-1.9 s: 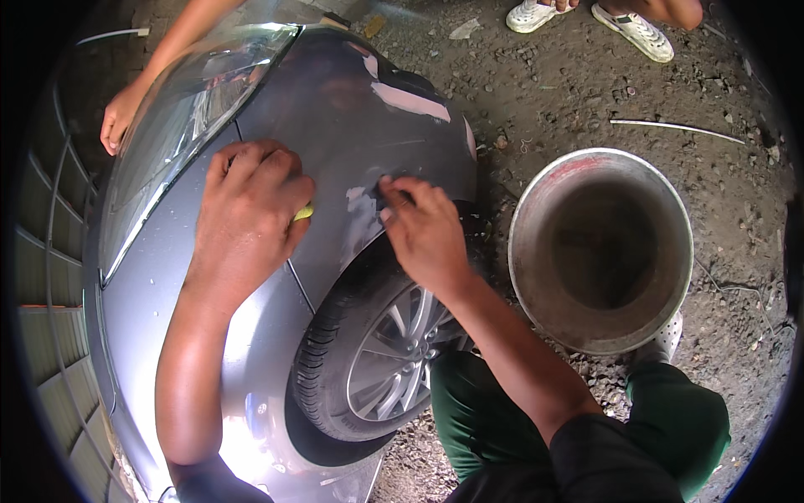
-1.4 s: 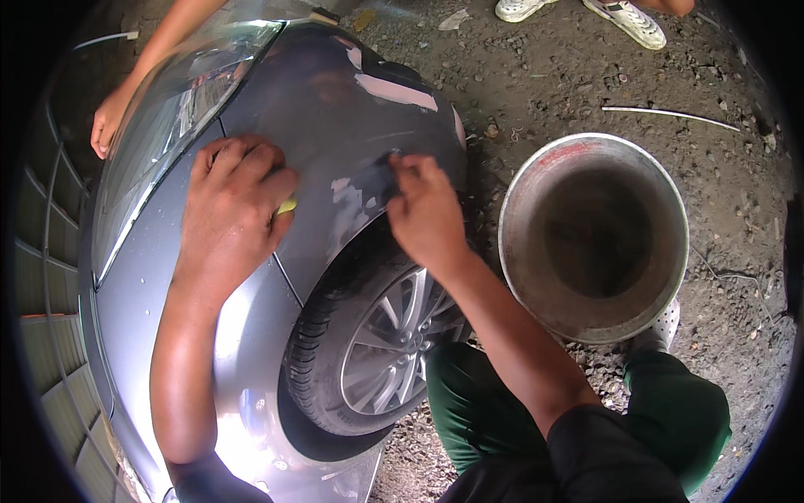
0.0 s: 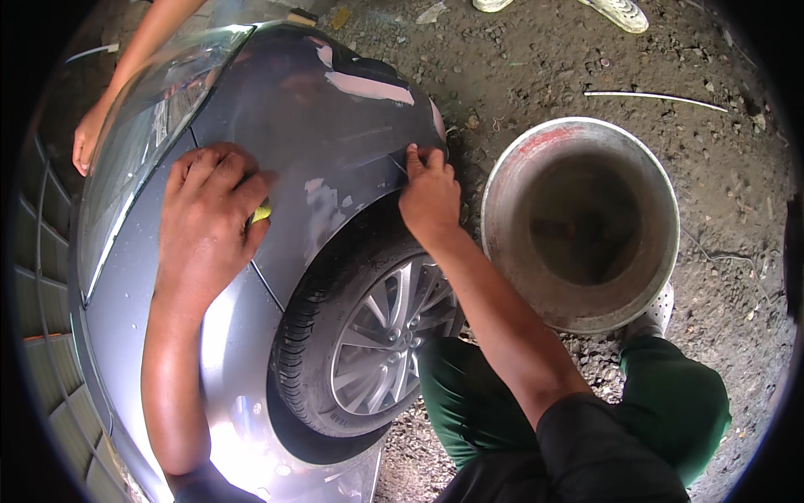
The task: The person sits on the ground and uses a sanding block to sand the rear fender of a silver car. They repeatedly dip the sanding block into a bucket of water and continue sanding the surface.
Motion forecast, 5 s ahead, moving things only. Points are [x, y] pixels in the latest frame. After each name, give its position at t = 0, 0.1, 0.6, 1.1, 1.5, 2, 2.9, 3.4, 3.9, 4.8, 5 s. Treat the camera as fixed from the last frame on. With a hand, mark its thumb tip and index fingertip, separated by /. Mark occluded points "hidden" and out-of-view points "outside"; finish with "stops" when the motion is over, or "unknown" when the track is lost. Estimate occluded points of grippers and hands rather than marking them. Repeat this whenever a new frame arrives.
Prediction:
black sandpaper sheet: [407, 165] [410, 165] [355, 224] [346, 234] [373, 219] [323, 283] [340, 219] [333, 203] [373, 195] [339, 165] [403, 157]
yellow sponge cloth: [261, 214] [259, 217] [263, 227] [270, 238] [271, 234] [271, 236] [265, 232] [268, 230] [268, 227] [261, 248] [264, 244]
left hand: [250, 217]/[261, 188] [245, 220]/[259, 190] [252, 227]/[257, 210] [259, 230]/[269, 216] [258, 231]/[270, 212] [262, 232]/[272, 213] [253, 227]/[265, 206] [257, 229]/[272, 208] [274, 222]/[272, 201] [272, 209]/[267, 213] [279, 216]/[273, 207]
right hand: [414, 182]/[414, 148] [418, 188]/[417, 145] [379, 238]/[357, 196] [369, 248]/[346, 207] [387, 235]/[368, 191] [344, 286]/[314, 253] [363, 238]/[342, 195] [361, 223]/[339, 177] [366, 212]/[349, 190] [315, 198]/[332, 112] [406, 130]/[389, 90]

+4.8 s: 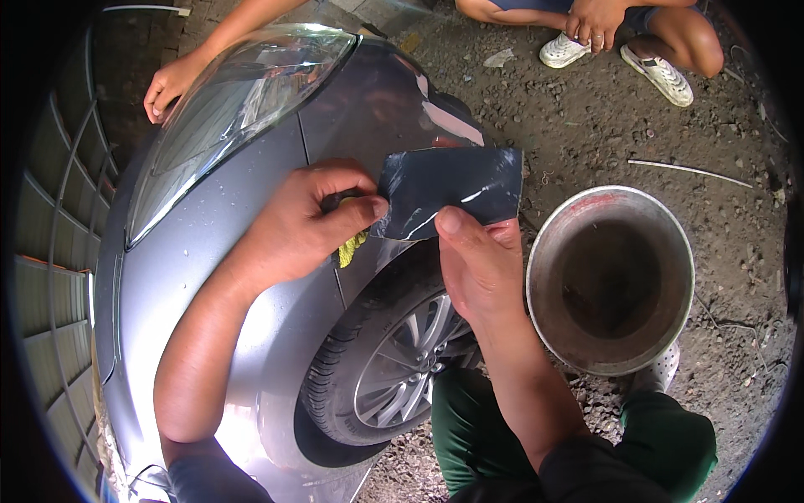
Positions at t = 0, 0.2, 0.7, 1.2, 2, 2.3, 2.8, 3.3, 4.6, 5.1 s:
black sandpaper sheet: [448, 191] [502, 198] [405, 222] [398, 253] [390, 256] [400, 250] [401, 267] [406, 256] [472, 256] [424, 260]
yellow sponge cloth: [349, 245] [352, 242] [354, 225] [366, 235] [362, 231] [363, 231] [365, 247] [366, 253] [365, 247] [364, 255]
left hand: [371, 212]/[362, 214] [375, 220]/[369, 211] [342, 222]/[354, 204] [349, 228]/[370, 211] [342, 225]/[367, 205] [344, 223]/[366, 206] [350, 238]/[363, 231] [349, 246]/[365, 235] [354, 238]/[373, 221] [350, 245]/[367, 231]
right hand: [433, 214]/[454, 144] [512, 177]/[499, 139] [410, 258]/[409, 206] [411, 268]/[404, 227] [404, 268]/[392, 229] [421, 261]/[406, 221] [425, 273]/[405, 239] [429, 266]/[408, 231] [466, 218]/[454, 228] [412, 230]/[407, 242]

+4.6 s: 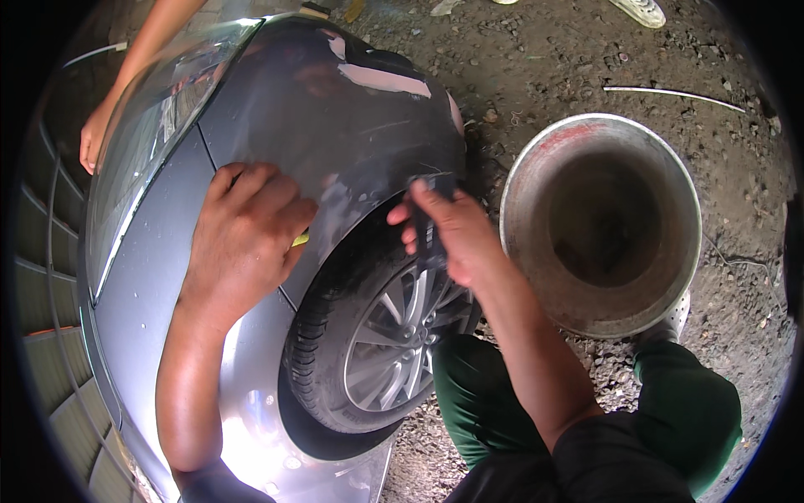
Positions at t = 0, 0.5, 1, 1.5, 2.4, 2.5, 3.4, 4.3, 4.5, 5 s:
black sandpaper sheet: [431, 220] [377, 235] [383, 229] [390, 230] [382, 201] [363, 222] [351, 205] [364, 246] [394, 218] [399, 215]
yellow sponge cloth: [300, 239] [301, 248] [304, 248] [305, 243] [282, 202] [281, 206] [286, 215] stops
left hand: [289, 232]/[302, 210] [286, 241]/[298, 222] [286, 243]/[298, 226] [287, 239]/[302, 219] [264, 200]/[272, 170] [265, 204]/[275, 178] [268, 210]/[278, 196] stops
right hand: [414, 179]/[406, 193] [356, 205]/[356, 219] [357, 204]/[359, 212] [366, 199]/[368, 206] [349, 194]/[354, 202] [336, 206]/[342, 211] [327, 197]/[338, 213] [347, 208]/[347, 215] [367, 190]/[370, 206] [370, 197]/[374, 214]

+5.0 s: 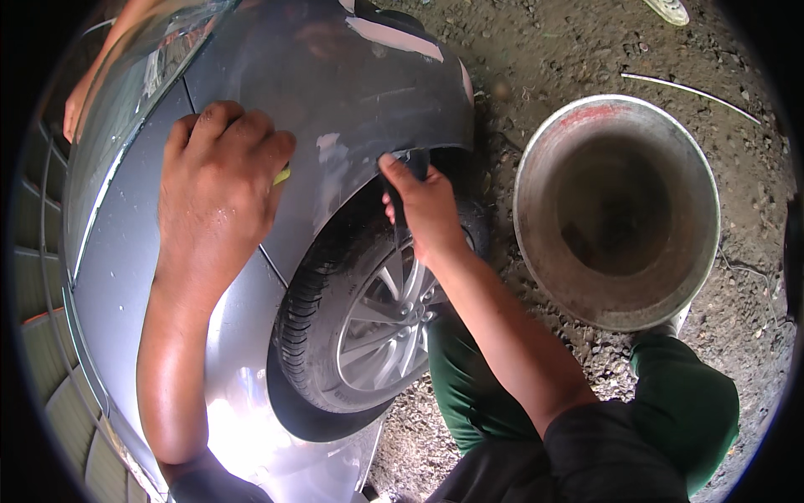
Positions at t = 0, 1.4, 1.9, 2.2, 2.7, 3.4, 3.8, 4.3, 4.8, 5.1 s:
black sandpaper sheet: [404, 185] [385, 188] [397, 176] [393, 179] [347, 231] [320, 294] [372, 239] [445, 166] [362, 215] [333, 233]
yellow sponge cloth: [281, 176] [281, 181] [278, 179] [278, 179] [272, 172] [275, 175] [299, 158] [295, 160] [279, 167] [276, 169]
left hand: [263, 178]/[277, 153] [263, 176]/[278, 149] [261, 176]/[277, 149] [256, 177]/[276, 147] [251, 176]/[273, 142] [255, 172]/[273, 141] [270, 161]/[287, 134] [268, 166]/[285, 136] [258, 165]/[278, 137] [255, 167]/[276, 136]
right hand: [374, 164]/[377, 183] [364, 167]/[366, 182] [369, 170]/[372, 188] [364, 175]/[368, 187] [345, 215]/[380, 180] [332, 317]/[342, 247] [585, 171]/[586, 166] [442, 180]/[442, 171] [378, 167]/[354, 191] [354, 192]/[316, 218]

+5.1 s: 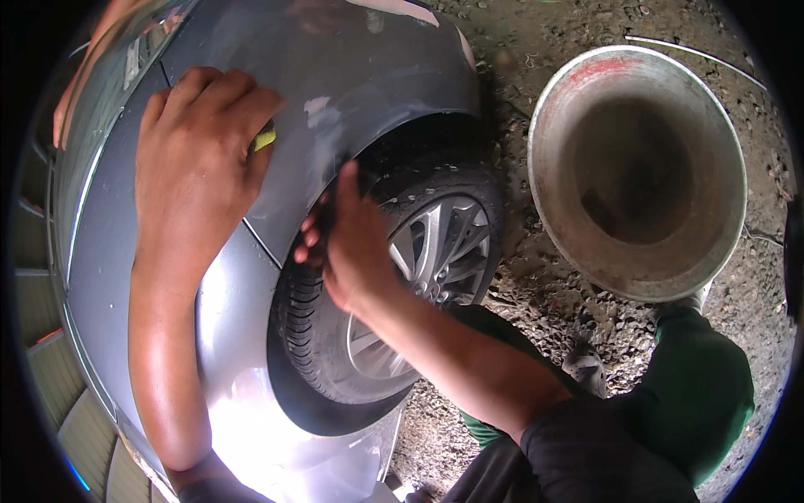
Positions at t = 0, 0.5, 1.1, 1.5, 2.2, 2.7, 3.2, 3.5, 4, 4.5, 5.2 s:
black sandpaper sheet: [333, 207] [323, 220] [392, 203] [614, 133] [590, 129] [330, 131] [356, 130] [330, 135] [350, 106] [337, 86] [348, 79]
yellow sponge cloth: [264, 140] [264, 139] [292, 121] [315, 111] [543, 145] [542, 123] [540, 119] stops
left hand: [241, 141]/[261, 104] [244, 137]/[263, 102] [262, 131]/[274, 101] [301, 123]/[303, 99] [550, 150]/[513, 144] [554, 133]/[525, 133] stops
right hand: [353, 161]/[315, 193] [352, 159]/[320, 202] [383, 143]/[372, 148] [595, 115]/[593, 102] [593, 149]/[589, 132] [347, 154]/[330, 122] [347, 135]/[325, 108] [330, 150]/[314, 121] [357, 122]/[340, 99] [364, 117]/[361, 84] [370, 111]/[363, 80]

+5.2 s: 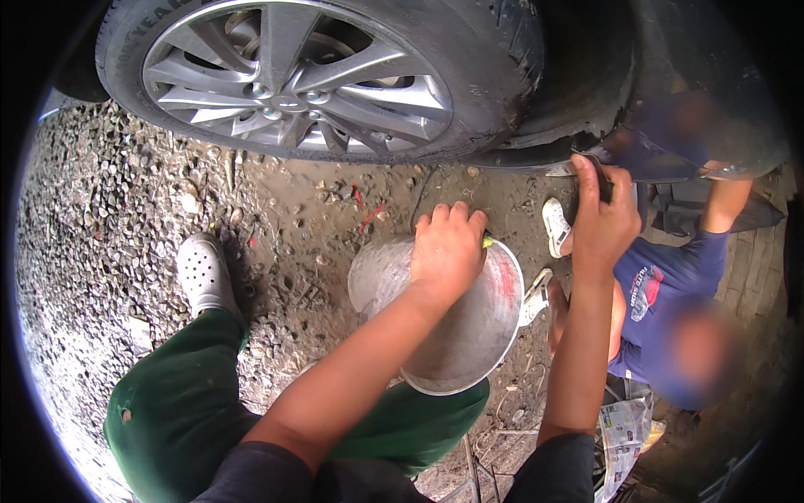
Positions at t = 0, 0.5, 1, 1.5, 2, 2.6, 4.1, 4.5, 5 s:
black sandpaper sheet: [599, 176] [579, 178] [602, 173] [611, 169] [554, 247] hidden [525, 265] stops
yellow sponge cloth: [487, 241] [488, 246] [483, 243] [484, 239] [506, 289] hidden hidden hidden hidden
left hand: [474, 249]/[472, 227] [476, 252]/[473, 230] [472, 249]/[470, 228] [471, 246]/[467, 224] [499, 289]/[506, 266] [570, 218]/[557, 170] [592, 165]/[554, 183] [595, 157]/[560, 171] [537, 176]/[510, 183]
right hand: [569, 162]/[587, 173] [569, 168]/[591, 183] [582, 158]/[602, 169] [579, 156]/[601, 167] [577, 228]/[564, 228] [548, 258]/[532, 255] [536, 251]/[531, 251] stops

